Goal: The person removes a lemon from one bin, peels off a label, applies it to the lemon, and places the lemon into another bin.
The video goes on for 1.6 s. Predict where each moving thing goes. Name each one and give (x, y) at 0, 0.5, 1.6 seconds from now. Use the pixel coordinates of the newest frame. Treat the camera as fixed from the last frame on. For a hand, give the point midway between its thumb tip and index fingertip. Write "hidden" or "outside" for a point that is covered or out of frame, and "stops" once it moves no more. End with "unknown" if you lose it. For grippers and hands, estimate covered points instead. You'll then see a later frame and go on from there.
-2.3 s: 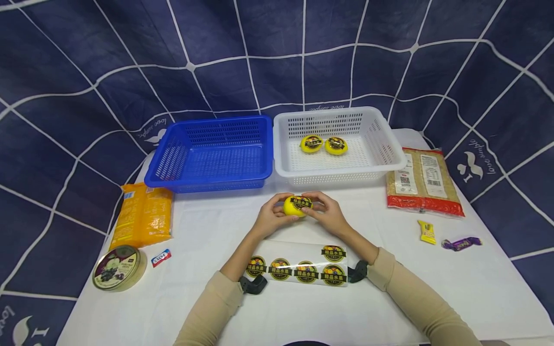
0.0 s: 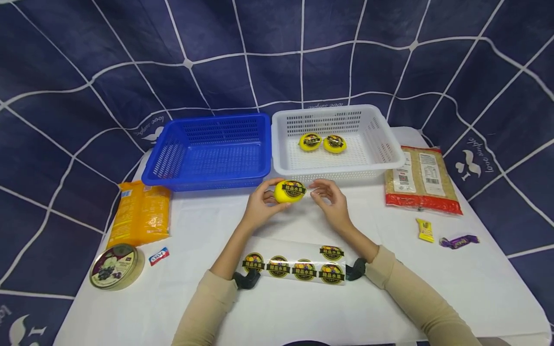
yellow lemon with label: (289, 191) (297, 152) (326, 149)
left hand: (283, 193) (292, 152) (323, 149)
right hand: (312, 189) (349, 168) (359, 166)

